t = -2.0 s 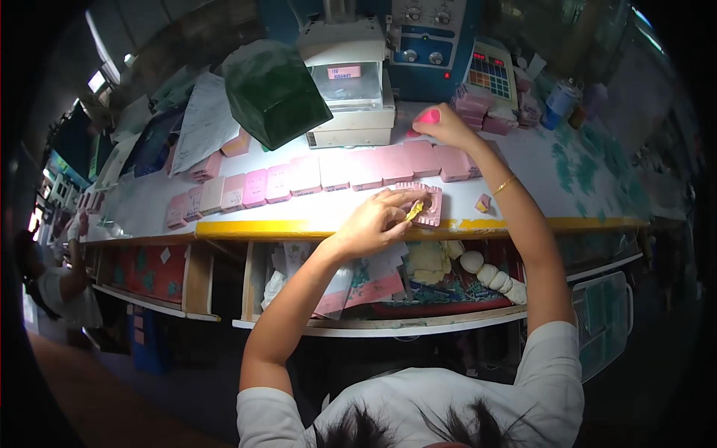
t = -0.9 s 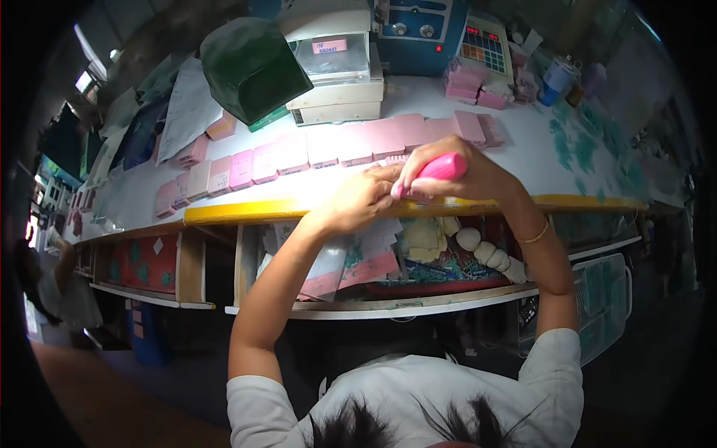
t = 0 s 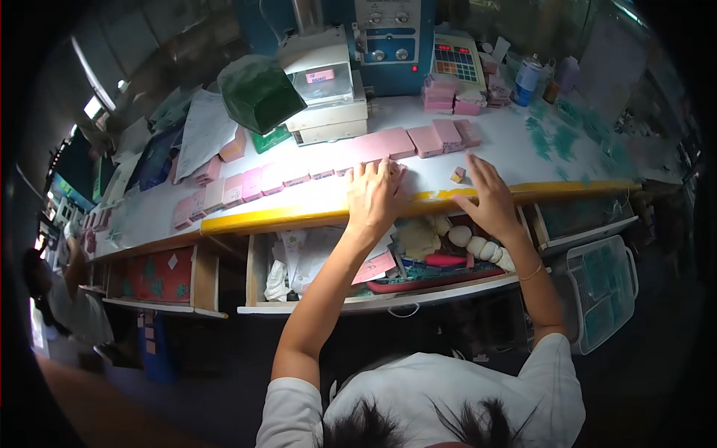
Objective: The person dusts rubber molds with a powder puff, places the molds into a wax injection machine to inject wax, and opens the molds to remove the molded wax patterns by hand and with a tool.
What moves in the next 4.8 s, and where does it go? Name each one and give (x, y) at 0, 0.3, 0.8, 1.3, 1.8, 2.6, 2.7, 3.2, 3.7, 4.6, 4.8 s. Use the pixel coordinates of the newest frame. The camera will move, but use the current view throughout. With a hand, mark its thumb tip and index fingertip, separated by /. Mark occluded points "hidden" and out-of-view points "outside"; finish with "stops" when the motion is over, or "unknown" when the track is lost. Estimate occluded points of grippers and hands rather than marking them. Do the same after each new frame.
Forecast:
pink rubber mold half with hole: (392, 176) (356, 176) (364, 216) (375, 232) (378, 233) (372, 202) (364, 187) (400, 175) (416, 180) (392, 201) (398, 210)
pink rubber mold base half: hidden (384, 183) (384, 183) (384, 183) (384, 183) (393, 184) (394, 184) (400, 184) (416, 189) (389, 207) (398, 220)
small pink mold plug: (458, 175) (456, 172) (442, 193) hidden hidden hidden hidden hidden hidden hidden hidden
clear acrylic plate: (324, 90) (324, 90) (324, 90) (324, 90) (324, 90) (324, 90) (324, 90) (324, 90) (325, 97) (374, 222) (379, 223)
pink rubber mold half with hole: (320, 75) (320, 75) (320, 75) (320, 75) (320, 75) (320, 75) (320, 75) (320, 75) (320, 76) (329, 145) (329, 145)
pink rubber mold base half: (320, 80) (320, 80) (320, 80) (320, 80) (320, 80) (320, 80) (320, 80) (320, 80) (321, 82) (330, 160) (330, 160)
left hand: (402, 184)/(390, 158) (372, 189)/(358, 157) (365, 226)/(358, 199) (365, 230)/(374, 220) (375, 236)/(375, 220) (362, 210)/(365, 191) (351, 195)/(355, 176) (406, 187)/(402, 161) (294, 119)/(308, 115) (373, 264)/(388, 251) (369, 261)/(384, 246)
right hand: (455, 205)/(459, 173) (450, 206)/(459, 166) (438, 197)/(443, 193) (390, 229)/(387, 211) (392, 227)/(392, 202) (390, 204)/(388, 182) (391, 206)/(387, 188) (412, 182)/(410, 152) (429, 193)/(430, 178) (405, 216)/(403, 192) (405, 218)/(407, 204)

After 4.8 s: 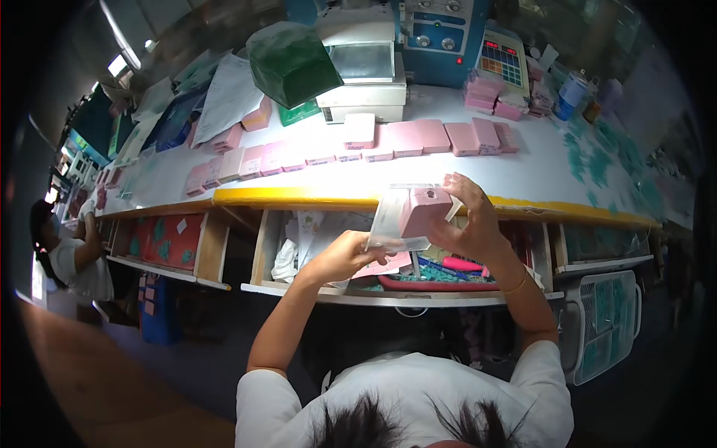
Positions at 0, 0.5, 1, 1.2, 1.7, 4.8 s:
pink rubber mold half with hole: (426, 211) (408, 142) (355, 67) (358, 54) (361, 53) hidden
pink rubber mold base half: (423, 220) (407, 155) (356, 74) (358, 61) (361, 56) hidden
clear acrylic plate: (403, 220) (401, 193) (360, 96) (365, 76) (363, 68) (365, 67)
left hand: (386, 257)/(403, 244) (364, 216)/(390, 226) (309, 117)/(320, 123) (318, 90)/(335, 95) (344, 80)/(359, 91) unknown
right hand: (431, 219)/(438, 206) (462, 172)/(464, 140) (460, 185)/(458, 171) stops

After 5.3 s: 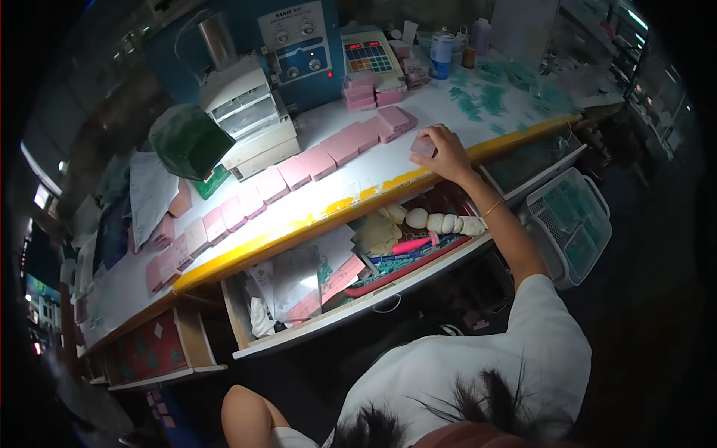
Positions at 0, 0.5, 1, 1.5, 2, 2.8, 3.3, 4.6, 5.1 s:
pink rubber mold half with hole: hidden (395, 165) (352, 175) (341, 205) (342, 197) (335, 220) (332, 223) (343, 223) (347, 259)
pink rubber mold base half: hidden (394, 175) (351, 189) hidden hidden (329, 190) (341, 189) stops

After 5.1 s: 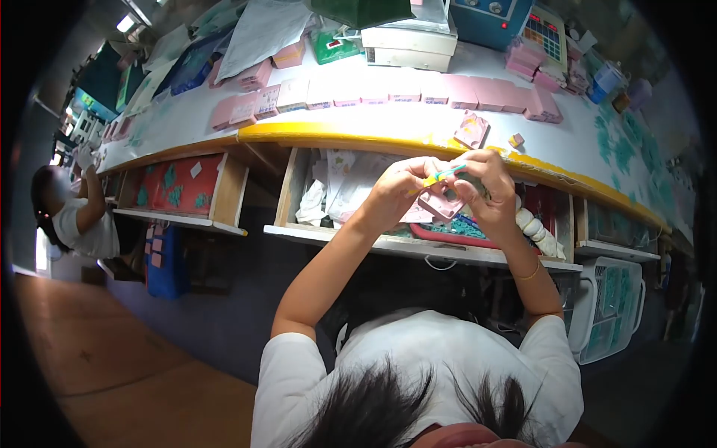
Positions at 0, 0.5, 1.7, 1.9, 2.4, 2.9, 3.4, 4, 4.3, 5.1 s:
pink-handled powder tool: (491, 223) (491, 223) (491, 223) (491, 223) (491, 223) (491, 223) (491, 223) (491, 223) (491, 223) (536, 128)
pink rubber mold half with hole: (441, 198) (440, 204) (430, 133) (418, 124) (418, 124) (394, 126) (453, 107) (468, 133) (479, 133) (480, 135)
green wax ring: (447, 174) (444, 189) (475, 157) (466, 165) (485, 174) hidden hidden hidden hidden hidden
left hand: (423, 185)/(440, 183) (424, 194)/(432, 195) (462, 165)/(447, 140) (470, 178)/(470, 161) (469, 181)/(464, 145) (418, 137)/(409, 116) (464, 127)/(473, 103) (456, 120)/(449, 117) (473, 137)/(475, 141) (470, 146)/(469, 146)
right hand: (457, 181)/(462, 167) (452, 188)/(453, 179) (485, 160)/(487, 154) (473, 171)/(475, 166) (490, 185)/(496, 180) (622, 271)/(622, 271) (622, 195)/(625, 187) (473, 144)/(489, 108) (486, 147)/(490, 111) (519, 130)/(524, 123)

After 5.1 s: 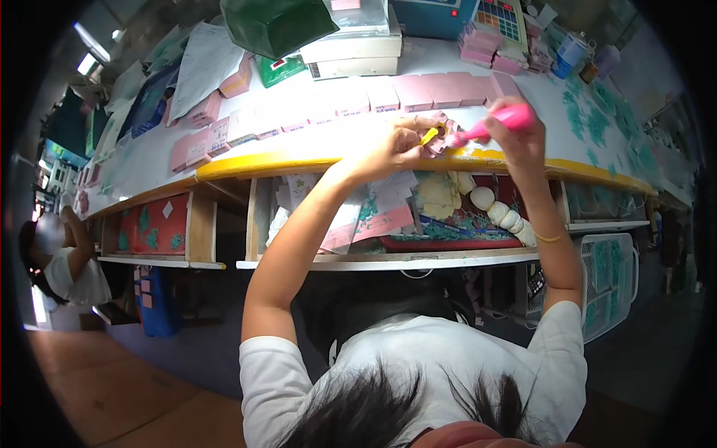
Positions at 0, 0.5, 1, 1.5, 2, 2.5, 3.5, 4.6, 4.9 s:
pink-handled powder tool: (495, 123) (468, 68) (441, 35) (446, 43) (474, 90) (454, 138) (462, 110) (464, 225) (464, 225)
pink rubber mold half with hole: (438, 137) (437, 134) (436, 135) (437, 133) (437, 135) (427, 138) (437, 137) (418, 121) (356, 150)
left hand: (427, 152)/(427, 151) (422, 151)/(428, 150) (417, 151)/(421, 148) (416, 150)/(422, 149) (419, 150)/(423, 147) (418, 152)/(422, 150) (418, 153)/(422, 150) (424, 140)/(420, 109) (346, 149)/(351, 138)
right hand: (476, 130)/(481, 121) (451, 68)/(456, 69) (429, 43)/(431, 45) (433, 45)/(437, 47) (464, 82)/(455, 87) (444, 125)/(441, 126) (442, 106)/(443, 118) (481, 198)/(484, 181) (472, 158)/(477, 127)

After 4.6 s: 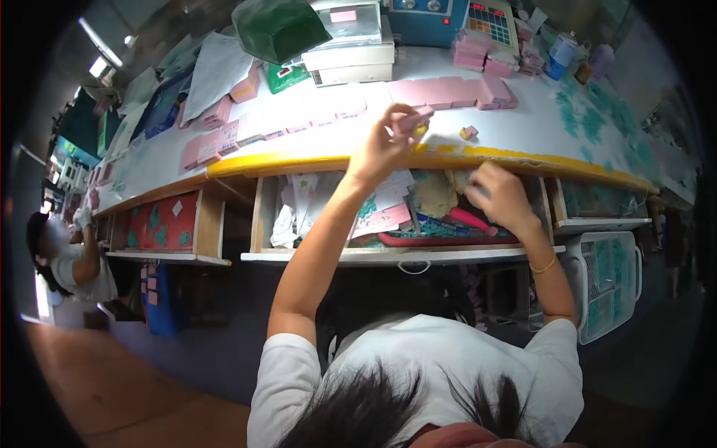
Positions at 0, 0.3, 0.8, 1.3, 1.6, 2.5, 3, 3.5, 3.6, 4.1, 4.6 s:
pink rubber mold half with hole: (411, 121) (356, 150) (404, 185) (405, 190) (394, 184) (389, 190) (390, 170) (371, 129) (370, 120) (387, 113) (420, 136)
pink rubber mold base half: hidden (404, 134) (404, 134) (404, 134) (404, 134) (404, 134) (404, 134) (400, 138) (395, 152) (421, 138) (424, 144)
left hand: (415, 136)/(410, 109) (344, 147)/(349, 137) (383, 176)/(400, 166) (389, 182)/(404, 170) (394, 192)/(393, 171) (386, 190)/(387, 176) (395, 172)/(390, 156) (377, 127)/(375, 115) (377, 122)/(374, 107) (391, 113)/(389, 100) (425, 145)/(413, 112)
right hand: (473, 193)/(476, 176) (463, 154)/(466, 124) (423, 183)/(418, 176) (418, 183)/(414, 162) (417, 180)/(407, 175) (405, 198)/(400, 186) (409, 168)/(407, 160) (407, 156)/(409, 123) (411, 162)/(410, 135) (444, 130)/(440, 117) (437, 128)/(427, 135)

